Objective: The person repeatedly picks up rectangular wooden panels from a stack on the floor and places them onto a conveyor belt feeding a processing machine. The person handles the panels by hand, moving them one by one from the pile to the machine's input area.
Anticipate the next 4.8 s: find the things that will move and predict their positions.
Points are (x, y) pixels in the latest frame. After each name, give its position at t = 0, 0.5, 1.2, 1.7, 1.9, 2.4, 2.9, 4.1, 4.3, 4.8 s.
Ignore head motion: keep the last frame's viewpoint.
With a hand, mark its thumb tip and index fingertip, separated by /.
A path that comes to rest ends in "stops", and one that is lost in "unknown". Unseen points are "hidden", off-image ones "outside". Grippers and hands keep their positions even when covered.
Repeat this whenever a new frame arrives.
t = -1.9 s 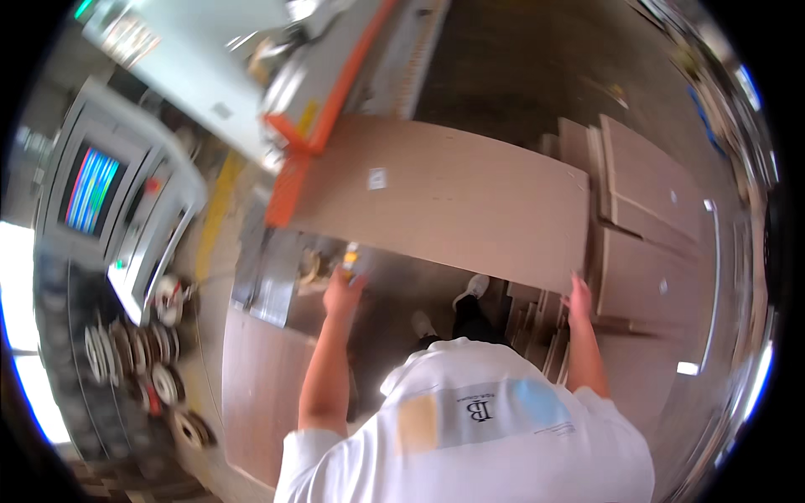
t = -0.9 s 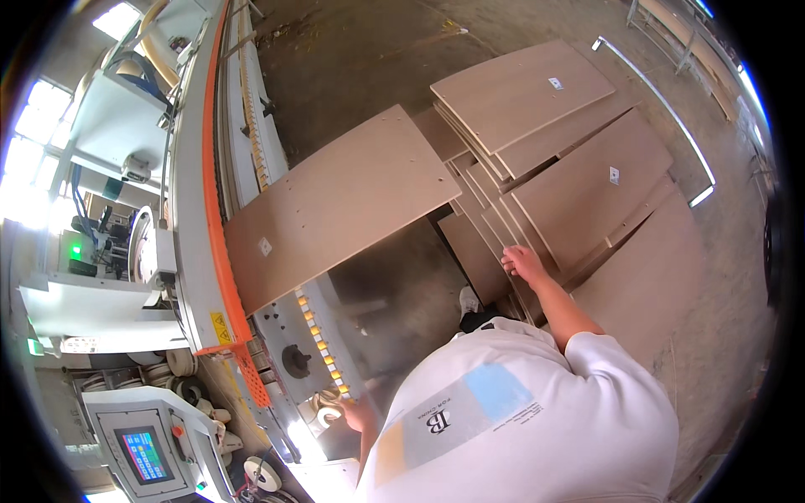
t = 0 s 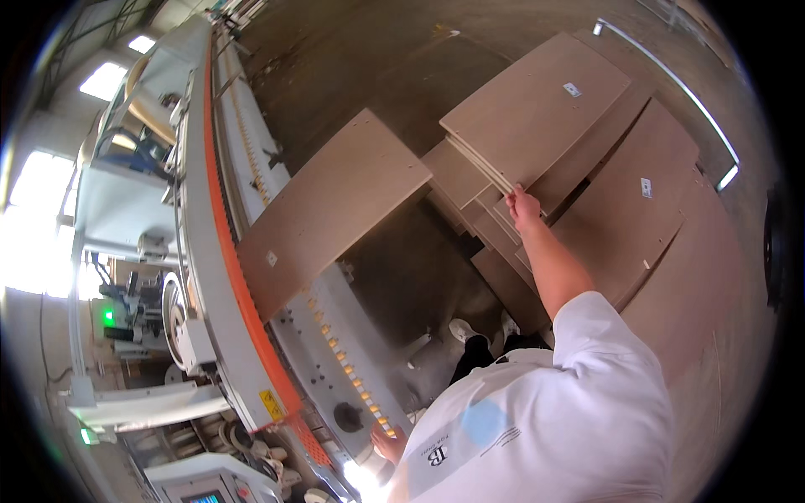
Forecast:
large brown wooden panel: (535, 107) (535, 165) (506, 261) (473, 310) (452, 353) (405, 455) outside (348, 479) (366, 473) (366, 473)
left hand: (395, 428)/(376, 423) (441, 335)/(442, 331) (400, 349)/(409, 349) (391, 384)/(398, 391) (382, 407)/(388, 410) (381, 460)/(373, 462) (412, 478)/(396, 481) (405, 450)/(386, 446) (418, 452)/(402, 446) (414, 448)/(396, 439)
right hand: (517, 186)/(512, 195) (528, 285)/(522, 292) (568, 265)/(573, 257) (595, 208)/(602, 219) (591, 224)/(594, 237) (560, 302)/(563, 303) (545, 380)/(547, 375) (494, 353)/(501, 344) (506, 361)/(510, 352) (578, 396)/(577, 390)

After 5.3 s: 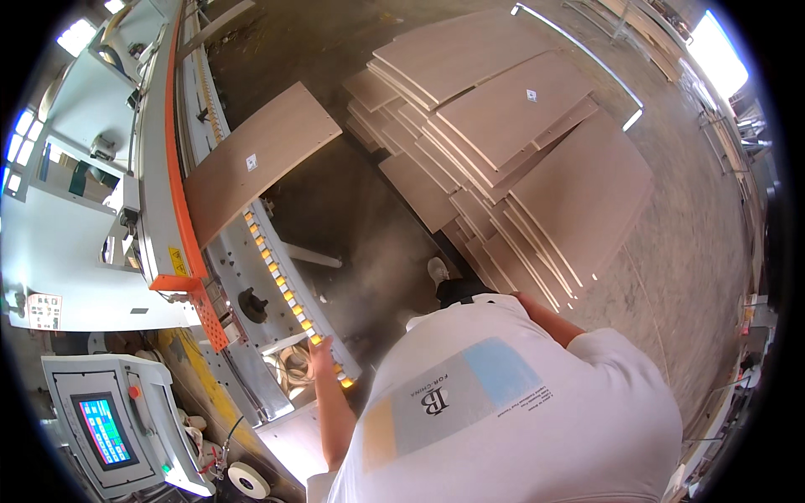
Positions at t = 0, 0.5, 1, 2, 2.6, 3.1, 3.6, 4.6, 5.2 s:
long narrow wooden panel: (516, 107) (516, 107) (515, 109) (491, 153) (437, 202) (389, 253) (374, 287) (338, 295) (315, 295)
left hand: (331, 337)/(314, 334) (350, 323)/(331, 324) (353, 334)/(334, 333) (417, 248)/(422, 248) (336, 288)/(345, 287) (284, 349)/(296, 350) (266, 339)/(249, 341) (324, 378)/(312, 379) (322, 352)/(306, 354)
right hand: (504, 302)/(502, 303) (494, 281)/(495, 281) (504, 177)/(499, 184) (463, 241)/(454, 251) (531, 185)/(520, 190) (526, 185)/(517, 190) (505, 209)/(506, 217) (473, 228)/(474, 228) (452, 246)/(464, 241)

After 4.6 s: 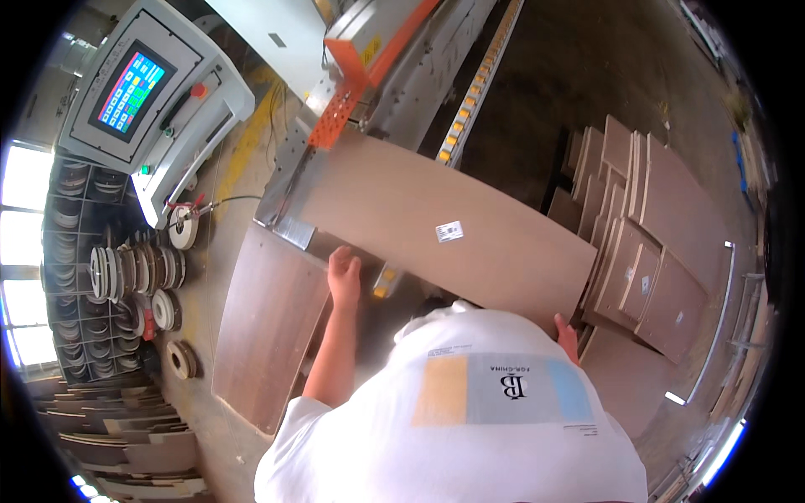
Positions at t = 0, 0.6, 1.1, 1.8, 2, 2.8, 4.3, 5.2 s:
long narrow wooden panel: (447, 230) (433, 208) (459, 161) (531, 115) stops
small narrow wooden panel: (639, 282) (639, 282) (639, 282) (639, 282) (638, 281) (626, 231) (502, 173) (356, 126)
left hand: (355, 260)/(345, 248) (385, 248)/(369, 231) (404, 197)/(390, 179) (439, 275)/(446, 271) (435, 273)/(443, 270) (554, 251)/(551, 241) (445, 215)/(446, 212) (350, 176)/(355, 176)
right hand: (559, 315)/(556, 313) (536, 305)/(542, 311) (555, 255)/(556, 259) (612, 286)/(629, 290) (620, 298)/(641, 303) (595, 258)/(606, 257) (572, 250)/(577, 243) (549, 293)/(552, 285)

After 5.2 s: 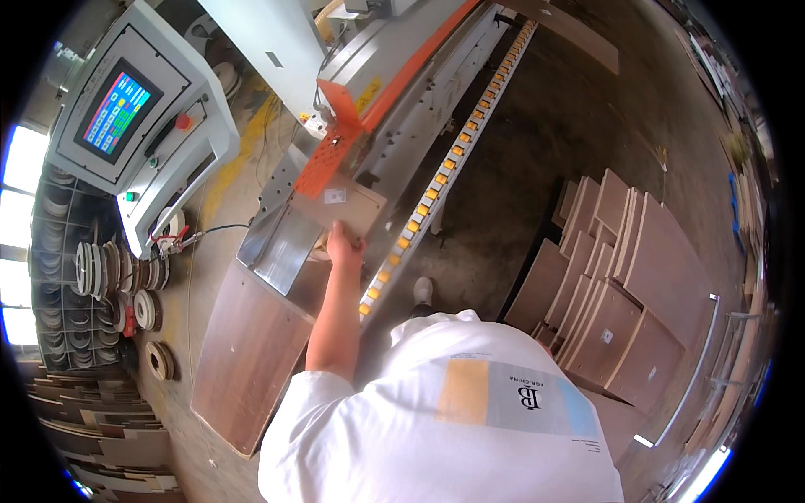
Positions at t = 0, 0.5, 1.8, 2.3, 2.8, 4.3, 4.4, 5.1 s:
small narrow wooden panel: (340, 204) (391, 147) (689, 214) (689, 214) (689, 214) hidden hidden hidden
small square wooden panel: (604, 334) (604, 334) (614, 336) (599, 334) (606, 337) (472, 302) (456, 299) (351, 241)
left hand: (336, 221)/(341, 220) (362, 175)/(370, 174) (412, 292)/(415, 287) (417, 294)/(419, 290) (468, 293)/(468, 289) (406, 293)/(409, 290) (399, 291)/(403, 289) (324, 250)/(336, 245)
right hand: (523, 350)/(527, 341) (515, 367)/(519, 362) (568, 353)/(557, 360) (558, 347)/(548, 342) (557, 344)/(555, 341) (533, 312)/(538, 306) (524, 322)/(527, 316) (532, 358)/(525, 353)

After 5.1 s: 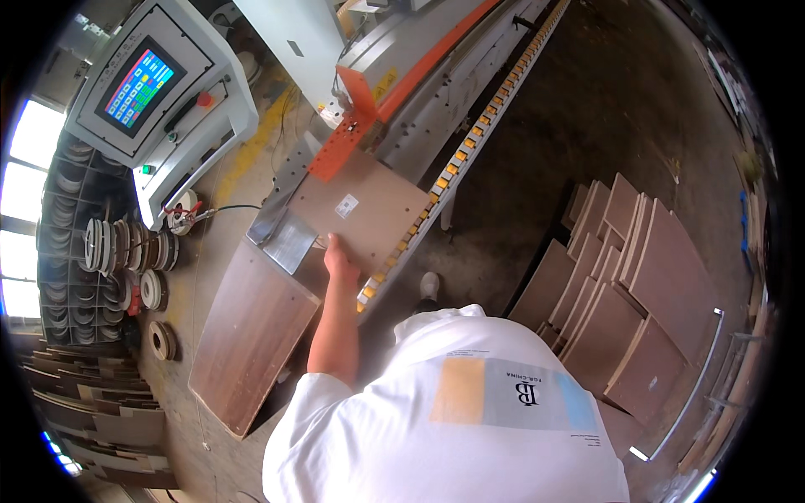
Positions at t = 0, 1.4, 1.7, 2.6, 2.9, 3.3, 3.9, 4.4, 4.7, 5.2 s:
small square wooden panel: (358, 211) (676, 198) (676, 198) (676, 198) (676, 198) (676, 198) (676, 198) hidden hidden hidden
medium wooden panel with drilled holes: (645, 372) (645, 372) (647, 373) (626, 385) (595, 383) (572, 370) (551, 343) (481, 275) (415, 249) (370, 231)
left hand: (334, 233)/(345, 230) (456, 249)/(454, 251) (457, 294)/(453, 293) (458, 320)/(456, 312) (507, 336)/(500, 334) (489, 319)/(477, 320) (468, 306)/(472, 284) (365, 285)/(367, 272) (326, 280)/(315, 267) (353, 286)/(345, 268)
right hand: (533, 354)/(527, 350) (576, 379)/(572, 376) (598, 389)/(592, 389) (562, 395)/(551, 392) (517, 376)/(503, 367) (562, 415)/(562, 420) (553, 405)/(537, 402) (543, 326)/(530, 330) (492, 298)/(489, 302) (435, 299)/(439, 302)

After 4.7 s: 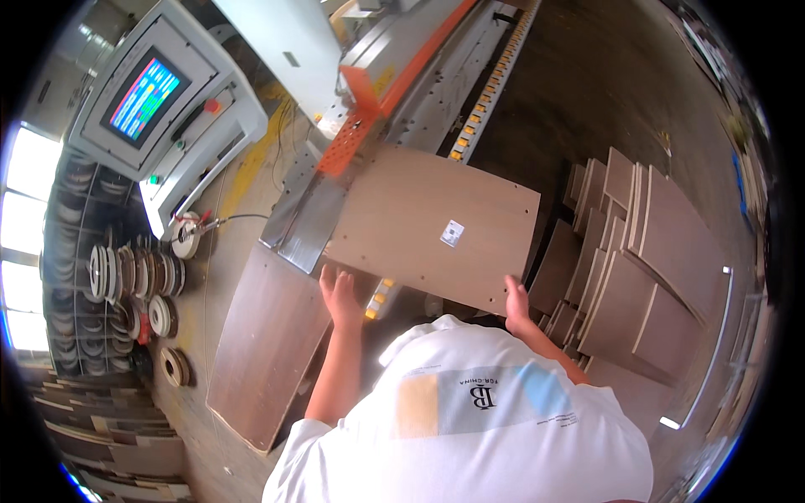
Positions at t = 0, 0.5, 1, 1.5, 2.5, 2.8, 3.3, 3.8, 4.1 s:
medium wooden panel with drilled holes: (434, 226) (388, 212) (411, 181) (550, 108) stops
air blow gun with hose: (195, 225) (195, 225) (195, 225) (197, 232) (381, 311) (515, 372) (503, 426) (506, 417) (500, 423)
left hand: (344, 275)/(332, 264) (372, 278)/(362, 262) (361, 236)/(357, 224) (209, 233)/(203, 233) (377, 312)/(376, 293) (490, 366)/(487, 350) (484, 409)/(486, 397) (479, 407)/(485, 394) (475, 411)/(481, 400)
right hand: (509, 277)/(506, 284) (453, 284)/(458, 288) (476, 240)/(479, 245) (524, 313)/(523, 311) (528, 353)/(528, 349) (552, 428)/(552, 427) (528, 446)/(539, 446) (531, 438)/(542, 440) (533, 438)/(548, 436)

